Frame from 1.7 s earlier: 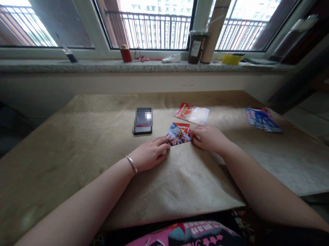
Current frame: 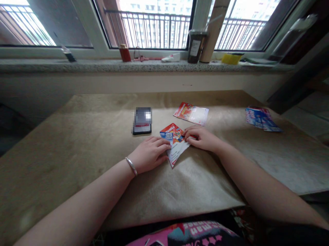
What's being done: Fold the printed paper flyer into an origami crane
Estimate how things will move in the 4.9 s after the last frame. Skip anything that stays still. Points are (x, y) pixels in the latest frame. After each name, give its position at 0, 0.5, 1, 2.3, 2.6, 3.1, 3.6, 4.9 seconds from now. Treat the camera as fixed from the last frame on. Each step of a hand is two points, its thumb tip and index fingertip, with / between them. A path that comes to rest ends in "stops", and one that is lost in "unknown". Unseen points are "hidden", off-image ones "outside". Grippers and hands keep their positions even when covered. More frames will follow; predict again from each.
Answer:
folded colorful paper flyer: (174, 142) (174, 142) (172, 142) (172, 142) (173, 142) (172, 142) (171, 136) (170, 134)
left hand: (168, 157)/(172, 150) (171, 161)/(175, 150) (165, 151)/(171, 145) (153, 145)/(156, 143) (152, 145)/(154, 144) (151, 144)/(151, 145) (154, 144)/(151, 144) (155, 141)/(149, 143)
right hand: (187, 139)/(185, 143) (183, 150)/(175, 136) (182, 146)/(176, 134) (190, 149)/(185, 144) (194, 145)/(189, 145) (193, 143)/(191, 146) (194, 142)/(191, 144) (186, 137)/(189, 137)

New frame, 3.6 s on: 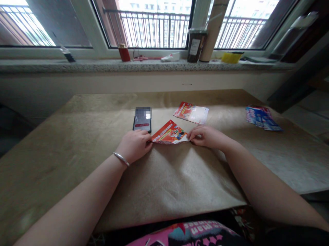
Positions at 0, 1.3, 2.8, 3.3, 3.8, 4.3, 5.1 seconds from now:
left hand: (153, 143)/(150, 143) (154, 139)/(148, 142) (163, 152)/(166, 149) (163, 155)/(164, 156) (163, 156)/(162, 157) (166, 148)/(165, 152) (161, 142)/(157, 144)
right hand: (193, 140)/(191, 143) (185, 136)/(189, 136) (184, 148)/(180, 148) (182, 147)/(180, 150) (182, 146)/(181, 149) (179, 147)/(177, 149) (178, 146)/(173, 146)

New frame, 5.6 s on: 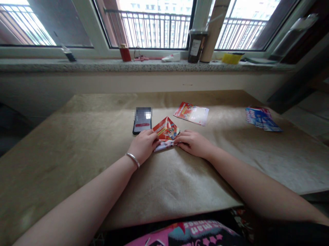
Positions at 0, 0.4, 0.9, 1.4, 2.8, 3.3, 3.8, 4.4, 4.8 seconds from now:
left hand: (160, 141)/(157, 142) (159, 140)/(156, 141) (159, 140)/(156, 141) (158, 143)/(161, 144) (164, 149)/(168, 143) (165, 154)/(171, 144) (166, 153)/(171, 143) (165, 155)/(171, 146) (165, 154)/(170, 147)

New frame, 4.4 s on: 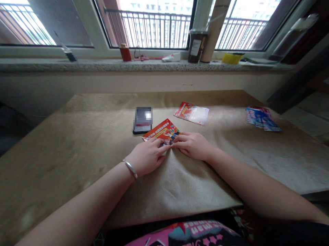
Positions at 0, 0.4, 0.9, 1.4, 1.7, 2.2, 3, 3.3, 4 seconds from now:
left hand: (165, 156)/(171, 147) (165, 155)/(170, 148) (165, 157)/(170, 148) (165, 157)/(171, 148) (165, 156)/(171, 148) (166, 156)/(171, 148) (166, 156)/(171, 149) (165, 154)/(171, 148) (165, 146)/(166, 148)
right hand: (178, 148)/(172, 148) (176, 147)/(173, 148) (182, 145)/(177, 146) (187, 143)/(184, 147) (191, 142)/(187, 146) (195, 142)/(192, 145) (198, 139)/(194, 141) (184, 143)/(182, 140) (182, 145)/(182, 147)

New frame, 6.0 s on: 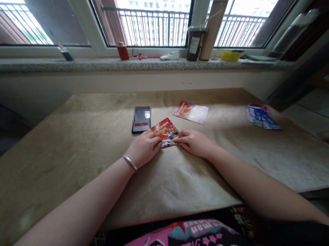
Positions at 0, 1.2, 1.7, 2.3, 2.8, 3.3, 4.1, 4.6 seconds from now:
left hand: (162, 143)/(162, 143) (163, 148)/(169, 141) (164, 148)/(171, 142) (165, 149)/(172, 142) (168, 151)/(174, 141) (169, 153)/(174, 142) stops
right hand: (177, 144)/(173, 143) (178, 143)/(173, 142) (178, 143)/(174, 141) (181, 143)/(175, 143) (184, 143)/(179, 146) (184, 143)/(179, 146) (186, 143)/(181, 147) (190, 142)/(186, 147)

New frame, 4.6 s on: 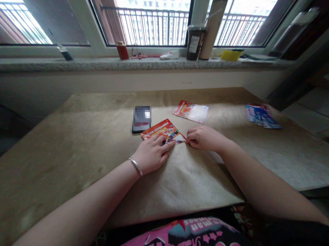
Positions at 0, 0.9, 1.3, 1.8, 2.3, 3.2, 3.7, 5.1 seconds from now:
left hand: (170, 153)/(175, 142) (170, 153)/(175, 142) (170, 152)/(173, 139) (169, 151)/(175, 139) (167, 149)/(174, 138) (168, 148)/(175, 141) (165, 144)/(171, 134) (161, 137)/(160, 138)
right hand: (191, 141)/(188, 146) (197, 141)/(193, 144) (184, 143)/(182, 142) (184, 139)/(184, 140) (185, 142)/(185, 142) (182, 143)/(184, 145) (183, 139)/(179, 139) (178, 143)/(175, 143)

